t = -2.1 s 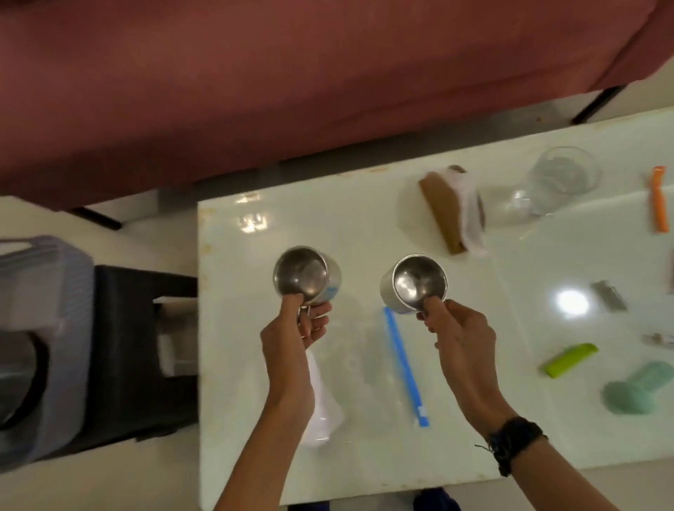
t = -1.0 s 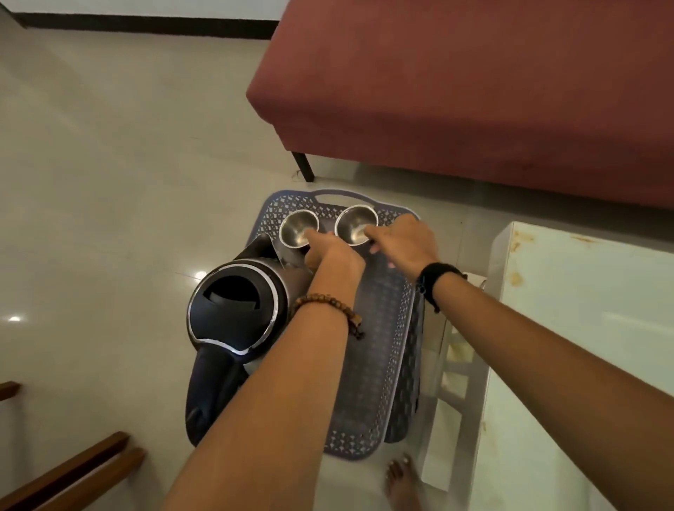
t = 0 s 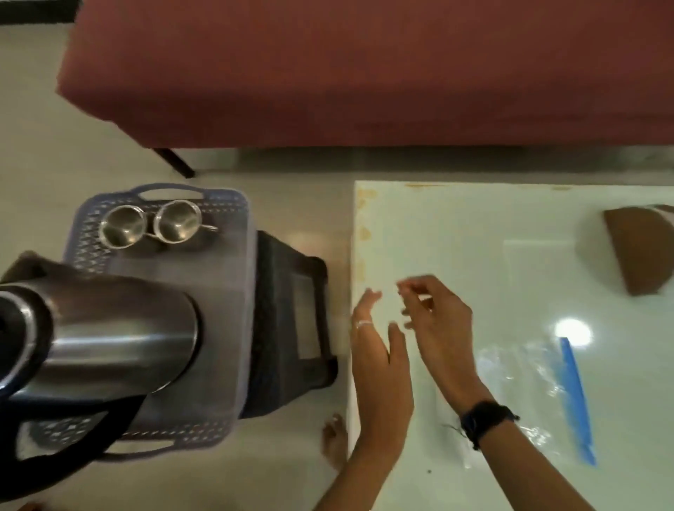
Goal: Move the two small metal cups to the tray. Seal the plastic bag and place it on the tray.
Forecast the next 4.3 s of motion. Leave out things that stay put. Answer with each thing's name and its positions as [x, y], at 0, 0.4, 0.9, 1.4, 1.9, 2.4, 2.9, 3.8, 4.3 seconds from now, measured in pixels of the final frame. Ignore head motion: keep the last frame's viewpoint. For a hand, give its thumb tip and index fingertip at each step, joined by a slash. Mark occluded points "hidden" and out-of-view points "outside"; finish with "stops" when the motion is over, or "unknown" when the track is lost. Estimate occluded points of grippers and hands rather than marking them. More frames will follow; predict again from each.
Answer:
clear zip bag with blue seal: [521, 406] [521, 406] [474, 389] [577, 394] [581, 317] [582, 348] [495, 337] [171, 228] [157, 225]
left hand: [394, 317]/[386, 284] [583, 467]/[584, 439] [573, 492]/[566, 459] [662, 370]/outside [580, 265]/[639, 275] [535, 291]/[557, 295] [448, 331]/[442, 311] [119, 246]/[16, 226] [208, 283]/[152, 252]
right hand: [405, 286]/[396, 285] [624, 411]/[608, 404] [636, 422]/[620, 414] [670, 370]/outside outside outside [583, 340]/[569, 325] [196, 220]/[179, 201] [193, 245]/[189, 246]

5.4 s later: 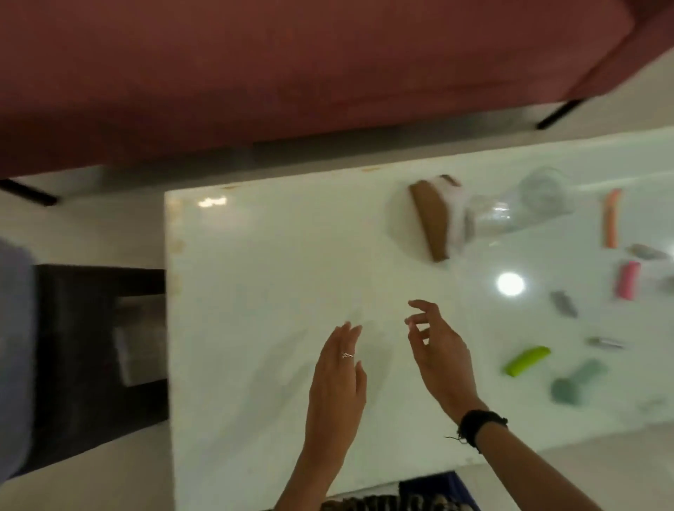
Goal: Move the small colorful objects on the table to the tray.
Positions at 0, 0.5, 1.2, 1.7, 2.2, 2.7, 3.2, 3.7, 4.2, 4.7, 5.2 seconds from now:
lime green clip: [527, 360] [527, 360] [539, 329] [523, 332] [302, 330] outside outside outside stops
pink clip: [628, 280] [628, 280] [628, 280] [632, 286] [333, 321] outside [3, 407] stops
white battery: [564, 303] [564, 303] [564, 303] [564, 303] [564, 303] [564, 303] [564, 303] [564, 303] [564, 303] [575, 309] [501, 295]
white battery: [607, 342] [607, 342] [607, 342] [607, 342] [607, 342] [607, 342] [607, 342] [607, 342] [607, 342] [602, 339] [530, 298]
left hand: [355, 367]/[357, 327] [555, 377]/[542, 344] [551, 332]/[550, 320] [538, 334]/[539, 321] [309, 334]/[298, 317] outside outside [323, 350]/[332, 349] [569, 341]/[576, 338] [578, 307]/[576, 306] [499, 278]/[496, 279]
right hand: [412, 325]/[406, 305] [624, 366]/[630, 352] [641, 309]/[647, 309] [625, 295]/[624, 305] [326, 354]/[333, 361] outside outside [360, 337]/[350, 348] [617, 354]/[604, 355] [608, 334]/[605, 331] [538, 283]/[536, 271]

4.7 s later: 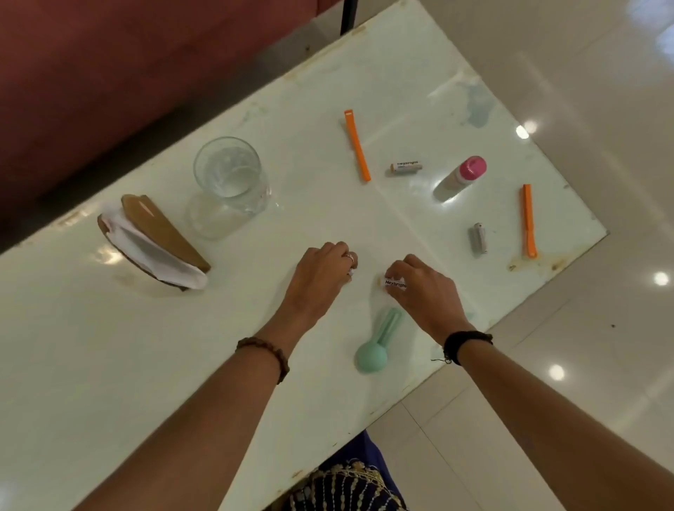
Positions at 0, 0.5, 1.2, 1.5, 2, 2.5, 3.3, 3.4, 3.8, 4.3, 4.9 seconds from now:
white battery: [349, 270] [112, 369] outside outside outside outside hidden hidden hidden hidden hidden
white battery: [395, 283] [196, 332] outside outside outside stops
long orange clip: [357, 145] [357, 145] [357, 145] [357, 145] [357, 145] [357, 145] [357, 145] [357, 145] [357, 135] [347, 133] [239, 313]
long orange clip: [529, 220] [529, 220] [529, 220] [529, 220] [529, 220] [529, 220] [529, 220] [529, 220] [530, 214] [517, 222] [302, 313]
left hand: [351, 265]/[354, 262] [113, 343]/[131, 336] outside outside outside outside [389, 308]/[375, 298] [385, 282]/[375, 267] [394, 183]/[382, 166] [364, 172]/[356, 159] [254, 348]/[236, 328]
right hand: [388, 281]/[389, 277] [168, 324]/[155, 312] outside outside outside [8, 487]/outside [435, 268]/[429, 270] [452, 256]/[446, 259] [526, 238]/[525, 233] [519, 244]/[515, 241] [301, 344]/[306, 326]

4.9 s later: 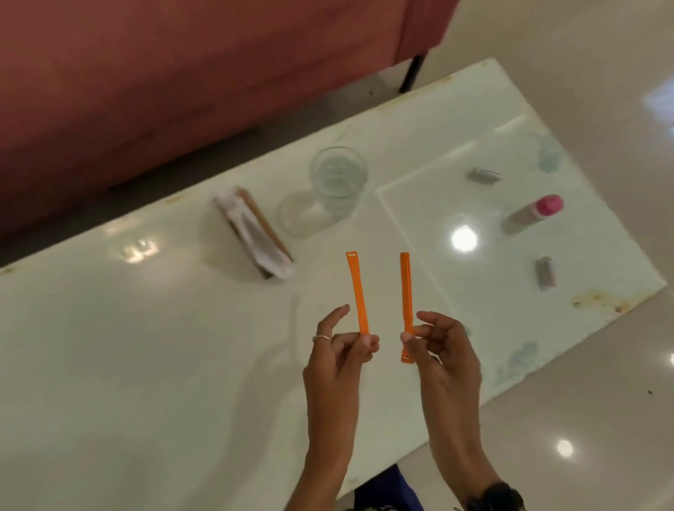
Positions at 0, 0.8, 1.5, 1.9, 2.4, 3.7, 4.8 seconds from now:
long orange clip: [358, 294] outside outside stops
long orange clip: [406, 306] outside outside stops
mint green scoop: [448, 361] [448, 361] [448, 361] [448, 361] [448, 361] [351, 305] outside
small bottle with pink cap: [544, 208] [544, 208] [544, 208] [544, 208] [544, 208] [434, 261] outside
left hand: [366, 329]/[356, 306] outside outside [208, 429]/[218, 427] [470, 371]/[442, 330] [365, 318]/[353, 297] outside
right hand: [407, 333]/[416, 316] outside outside [246, 391]/[231, 391] [501, 298]/[493, 293] [433, 261]/[447, 247] outside

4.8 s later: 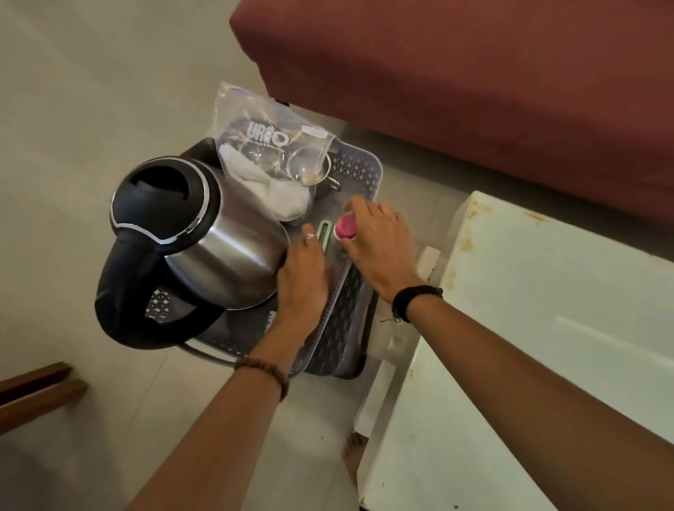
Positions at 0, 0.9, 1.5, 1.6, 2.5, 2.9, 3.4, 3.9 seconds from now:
white battery: outside outside outside outside outside outside [279, 304] [284, 315]
white battery: outside outside outside outside outside outside [324, 307] hidden
left hand: [324, 250]/[309, 229] outside outside outside outside outside [290, 306]/[273, 320] [283, 313]/[269, 317]
right hand: [343, 233]/[345, 213] outside outside outside outside outside [324, 296]/[328, 289] [308, 300]/[302, 303]

